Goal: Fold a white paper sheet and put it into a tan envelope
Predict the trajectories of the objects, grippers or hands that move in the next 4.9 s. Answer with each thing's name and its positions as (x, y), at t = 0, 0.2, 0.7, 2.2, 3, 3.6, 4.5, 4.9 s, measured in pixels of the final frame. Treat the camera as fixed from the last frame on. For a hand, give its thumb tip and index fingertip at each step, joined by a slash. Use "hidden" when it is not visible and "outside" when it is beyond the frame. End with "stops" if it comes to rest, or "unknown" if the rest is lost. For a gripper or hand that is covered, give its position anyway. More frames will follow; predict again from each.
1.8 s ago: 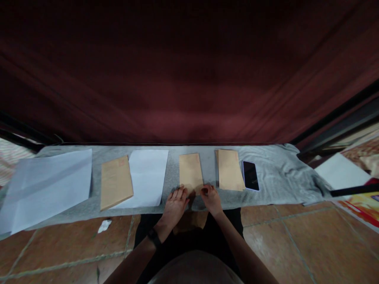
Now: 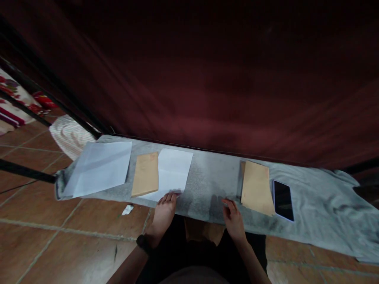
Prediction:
white paper sheet: (170, 174) (179, 179) (205, 181) stops
left hand: (171, 201)/(177, 196) (190, 201)/(196, 195) (215, 207)/(216, 199) (206, 167)/(208, 159) (201, 197)/(204, 185) (186, 197)/(187, 185) (191, 211)/(194, 199) (185, 208)/(195, 201)
right hand: (225, 208)/(221, 201) (222, 200)/(219, 196) (225, 196)/(224, 189) (207, 162)/(207, 157) (206, 195)/(207, 183) (216, 204)/(221, 191) (215, 218)/(218, 202) (217, 216)/(217, 202)

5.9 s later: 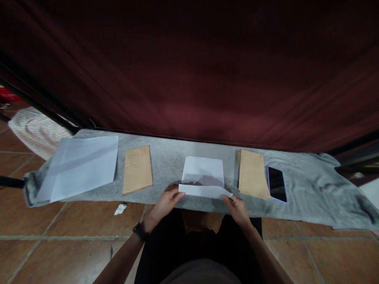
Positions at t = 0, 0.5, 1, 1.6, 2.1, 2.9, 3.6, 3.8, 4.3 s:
left hand: (183, 194)/(186, 193) (185, 174)/(185, 179) (186, 168)/(184, 170) (187, 169)/(184, 170) (187, 169)/(184, 170) (207, 177)/(208, 168) (197, 171)/(195, 161) stops
right hand: (224, 197)/(221, 195) (223, 177)/(223, 180) (221, 171)/(224, 175) (214, 172)/(216, 165) (206, 177)/(207, 167) (208, 178)/(207, 168) (211, 174)/(215, 166) (202, 170)/(203, 161) (207, 170)/(211, 161)

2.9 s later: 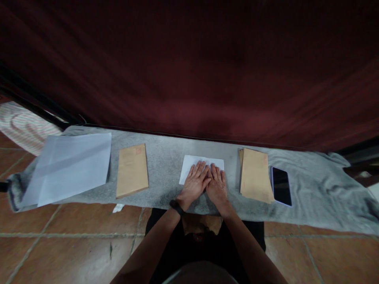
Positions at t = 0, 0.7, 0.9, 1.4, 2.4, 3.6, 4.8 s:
white paper sheet: (203, 172) (203, 172) (203, 172) (202, 172) (202, 172) (205, 172) (201, 183)
left hand: (207, 179)/(208, 168) (196, 172)/(194, 161) (195, 172)/(195, 161) (196, 172)/(195, 161) (194, 176)/(191, 164) (193, 177)/(189, 165) (213, 195)/(219, 186)
right hand: (207, 179)/(207, 168) (211, 175)/(215, 166) (202, 170)/(203, 161) (207, 171)/(211, 161) (212, 173)/(217, 163) (219, 176)/(221, 178) (212, 209)/(203, 201)

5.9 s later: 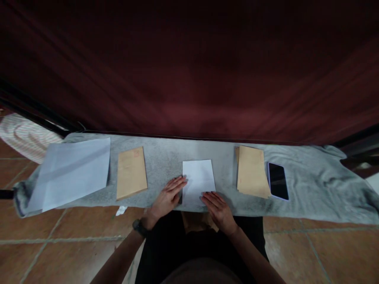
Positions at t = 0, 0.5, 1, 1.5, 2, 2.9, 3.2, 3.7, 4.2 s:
left hand: (176, 193)/(188, 182) (182, 194)/(190, 184) (193, 191)/(191, 176) (176, 204)/(189, 192) (183, 206)/(191, 196) (183, 180)/(184, 183) (184, 175)/(184, 178) (184, 175)/(183, 175) (185, 174)/(183, 174)
right hand: (209, 206)/(200, 199) (207, 205)/(202, 194) (206, 189)/(209, 175) (222, 198)/(214, 187) (220, 209)/(210, 196) (213, 183)/(211, 184) (213, 178)/(211, 183) (213, 178)/(213, 182) (212, 178)/(216, 179)

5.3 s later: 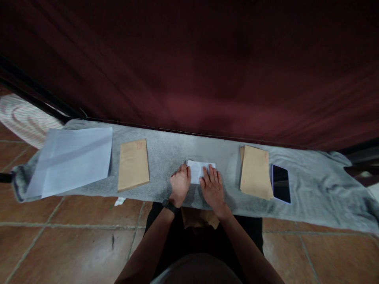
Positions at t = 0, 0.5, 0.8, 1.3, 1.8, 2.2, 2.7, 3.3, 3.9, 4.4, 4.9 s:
left hand: (188, 169)/(186, 171) (188, 169)/(186, 169) (209, 181)/(207, 168) (201, 178)/(197, 164) (198, 178)/(199, 165) (199, 179)/(199, 165) (192, 177)/(190, 164) (209, 180)/(207, 167) (202, 180)/(197, 165) (201, 180)/(198, 165) (198, 184)/(201, 172)
right hand: (202, 180)/(204, 169) (201, 180)/(204, 168) (204, 182)/(203, 169) (208, 181)/(211, 169) (198, 176)/(198, 166) (201, 175)/(203, 164) (209, 178)/(212, 166) (212, 178)/(213, 167) (214, 178)/(217, 167) (207, 182)/(210, 170) (210, 183)/(212, 170)

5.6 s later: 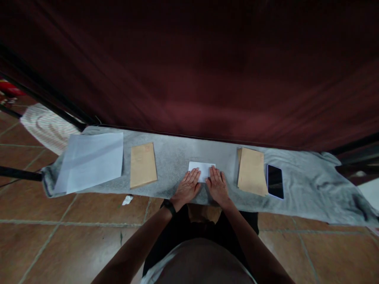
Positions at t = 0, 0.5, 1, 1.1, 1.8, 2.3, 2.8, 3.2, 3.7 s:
white paper sheet: (202, 172) (202, 172) (202, 172) (202, 172) (203, 171) (203, 171) (215, 168) (207, 172) (207, 173)
left hand: (199, 185)/(201, 174) (209, 180)/(210, 170) (204, 179)/(205, 168) (201, 178)/(201, 167) (201, 189)/(203, 179) (196, 174)/(194, 169) (205, 177)/(204, 176) (198, 176)/(197, 177) (199, 178)/(198, 170)
right hand: (208, 180)/(210, 169) (212, 181)/(213, 169) (207, 190)/(211, 177) (208, 191)/(213, 178) (210, 191)/(213, 179) (203, 188)/(206, 177) (216, 174)/(209, 175) (211, 188)/(206, 184) (203, 194)/(203, 182)

